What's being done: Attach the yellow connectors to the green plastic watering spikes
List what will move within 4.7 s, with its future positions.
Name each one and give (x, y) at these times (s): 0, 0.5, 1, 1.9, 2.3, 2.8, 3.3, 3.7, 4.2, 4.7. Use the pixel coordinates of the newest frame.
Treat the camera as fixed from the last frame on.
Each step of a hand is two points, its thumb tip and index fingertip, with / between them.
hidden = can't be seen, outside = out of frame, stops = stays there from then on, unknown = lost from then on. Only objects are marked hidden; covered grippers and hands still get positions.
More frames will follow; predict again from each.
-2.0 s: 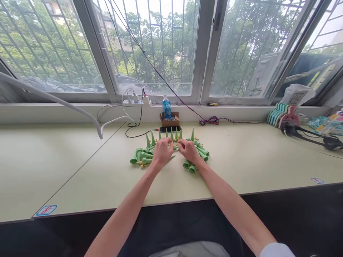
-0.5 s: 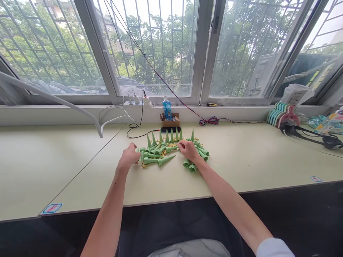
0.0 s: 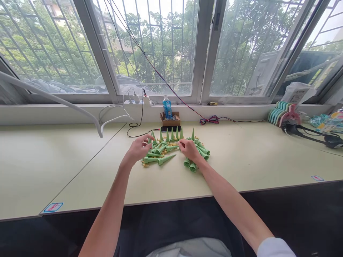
green plastic watering spike: (171, 148) (171, 148) (173, 148) (173, 147) (173, 146) (174, 147) (175, 147) (180, 145) (180, 145) hidden
left hand: (153, 144)/(155, 141) (176, 138)/(175, 130) (174, 140)/(170, 132) (175, 139)/(169, 144) (176, 139)/(170, 144) (176, 140)/(170, 145) (179, 143)/(172, 146) (183, 149)/(176, 152) (183, 148)/(176, 151) (183, 146)/(180, 152)
right hand: (179, 143)/(179, 148) (178, 141)/(178, 147) (172, 150)/(173, 149) (172, 152)/(172, 146) (174, 150)/(171, 144) (173, 150)/(171, 144) (179, 145)/(175, 143) (184, 140)/(180, 141) stops

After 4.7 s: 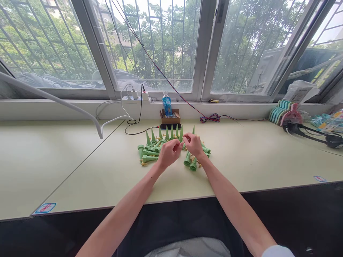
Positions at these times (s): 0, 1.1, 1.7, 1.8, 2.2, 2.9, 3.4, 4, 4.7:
small yellow connector: hidden (199, 162) (197, 160) (198, 156) (186, 138) (184, 142) (182, 141) stops
left hand: (183, 145)/(180, 150) (197, 166)/(191, 164) (197, 168)/(191, 163) (197, 167)/(191, 162) (195, 162)/(190, 161) (176, 137)/(175, 143) (180, 144)/(177, 144) (179, 148)/(176, 152) (178, 147)/(175, 150)
right hand: (185, 137)/(183, 139) (203, 166)/(202, 162) (203, 163)/(202, 163) (203, 158)/(202, 159) (188, 140)/(188, 139) (184, 145)/(184, 141) (184, 143)/(183, 142) (184, 142)/(181, 142) (183, 142)/(181, 144)

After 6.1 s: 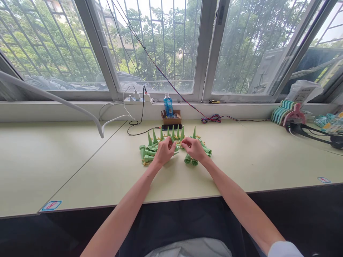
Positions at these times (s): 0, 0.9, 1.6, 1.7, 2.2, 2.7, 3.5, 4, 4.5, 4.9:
left hand: (176, 143)/(172, 147) (177, 142)/(172, 146) (177, 142)/(173, 146) (177, 142)/(173, 146) (178, 144)/(173, 147) (179, 146)/(174, 148) (181, 145)/(177, 147) (169, 136)/(177, 142) (173, 135)/(175, 141) (176, 139)/(175, 143)

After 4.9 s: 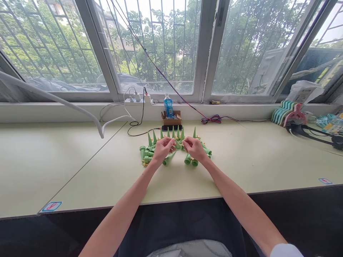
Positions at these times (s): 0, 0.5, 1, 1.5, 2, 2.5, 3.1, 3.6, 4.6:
green plastic watering spike: (168, 160) (170, 160) (172, 161) (172, 162) (175, 162) (175, 162) (175, 162) (179, 162) (182, 163)
left hand: (176, 140)/(175, 144) (177, 142)/(176, 144) (178, 143)/(176, 145) (178, 142)/(178, 147) (180, 144)/(179, 145) (181, 144)/(178, 142) (176, 141)/(174, 149) (180, 143)/(178, 151) (182, 146)/(180, 143)

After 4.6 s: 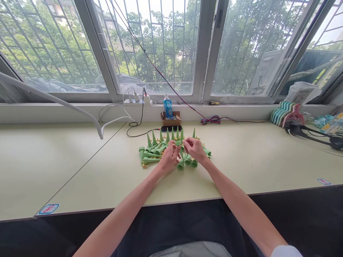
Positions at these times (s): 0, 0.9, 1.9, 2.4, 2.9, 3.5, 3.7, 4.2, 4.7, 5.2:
left hand: (181, 147)/(179, 144) (181, 148)/(179, 143) (181, 149)/(181, 143) (184, 149)/(177, 148) (177, 141)/(182, 155) (180, 145)/(181, 151) (182, 147)/(182, 148) (182, 149)/(183, 145) (181, 147)/(180, 143) (179, 142)/(179, 147)

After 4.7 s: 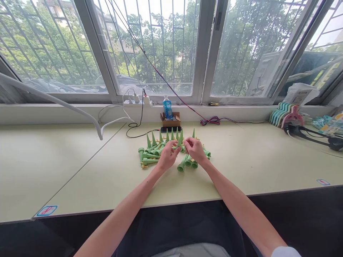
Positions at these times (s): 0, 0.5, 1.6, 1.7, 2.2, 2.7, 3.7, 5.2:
left hand: (181, 147)/(180, 144) (178, 143)/(178, 148) (181, 147)/(178, 146) (181, 147)/(178, 146) (182, 150)/(179, 145) (182, 151)/(181, 145) (174, 141)/(178, 158) (183, 151)/(182, 146)

